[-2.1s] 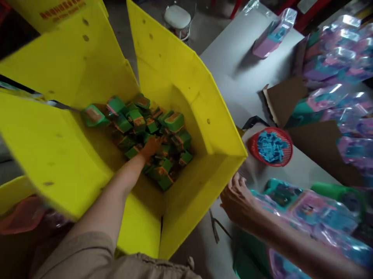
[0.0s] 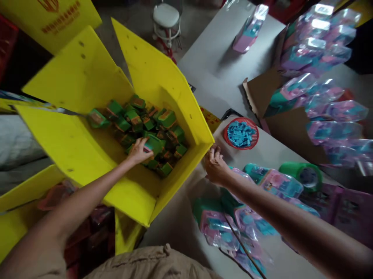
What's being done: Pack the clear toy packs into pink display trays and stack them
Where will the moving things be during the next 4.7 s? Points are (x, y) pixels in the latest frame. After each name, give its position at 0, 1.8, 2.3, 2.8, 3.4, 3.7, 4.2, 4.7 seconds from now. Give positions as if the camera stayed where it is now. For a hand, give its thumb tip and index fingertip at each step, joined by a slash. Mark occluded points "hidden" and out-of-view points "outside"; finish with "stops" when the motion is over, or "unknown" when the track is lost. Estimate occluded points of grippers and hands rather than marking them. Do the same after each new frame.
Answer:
clear toy pack with green base: hidden hidden (151, 139) outside outside outside stops
right hand: (208, 171)/(205, 152) (157, 134)/(163, 136) (162, 137)/(160, 129) outside/(338, 257) outside outside unknown

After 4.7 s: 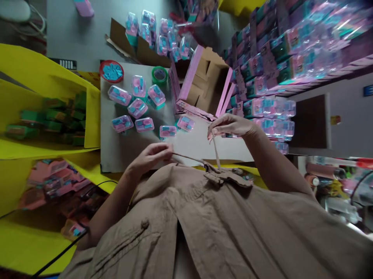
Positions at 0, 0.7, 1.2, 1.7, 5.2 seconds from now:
left hand: (177, 153)/(173, 160) (198, 151)/(201, 157) (204, 160)/(188, 156) (211, 159)/(201, 156) (127, 75)/(126, 60)
right hand: (211, 134)/(207, 138) (191, 143)/(180, 133) (198, 152)/(190, 155) (208, 144)/(198, 147) (119, 157)/(110, 164)

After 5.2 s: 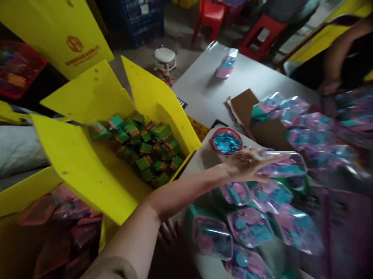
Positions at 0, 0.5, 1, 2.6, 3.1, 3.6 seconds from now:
clear toy pack with green base: (282, 165) (223, 157) (190, 196) (205, 196) stops
left hand: (266, 173)/(281, 156) (221, 178)/(228, 142) (183, 206)/(189, 182) (156, 163)/(153, 161) (165, 167)/(165, 164) (143, 156)/(142, 137)
right hand: (154, 252)/(136, 260) (159, 240)/(155, 232) (240, 234)/(231, 229) (199, 170)/(198, 174) (200, 178)/(191, 178) (195, 163)/(194, 168)

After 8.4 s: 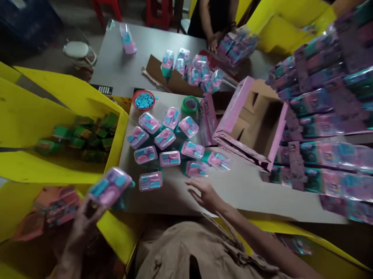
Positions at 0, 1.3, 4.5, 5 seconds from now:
clear toy pack with green base: (111, 188) hidden hidden (216, 251)
pink cardboard display tray: (254, 121) (261, 141) (218, 204) (218, 204)
right hand: (190, 189)/(184, 185) (276, 188)/(269, 174) (241, 230)/(244, 228) (284, 249)/(296, 245)

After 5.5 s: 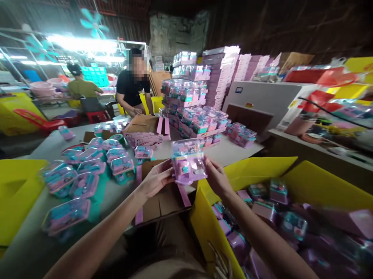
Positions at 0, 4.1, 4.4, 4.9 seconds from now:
clear toy pack with pink base: (188, 160) (160, 166) stops
clear toy pack with purple base: hidden (198, 181) (165, 158) (169, 164)
left hand: (176, 169)/(177, 161) (200, 195)/(203, 173) (169, 164)/(170, 158) (162, 178)/(163, 164)
right hand: (204, 160)/(193, 153) (199, 186)/(189, 160) (175, 164)/(182, 136) (184, 148)/(177, 151)

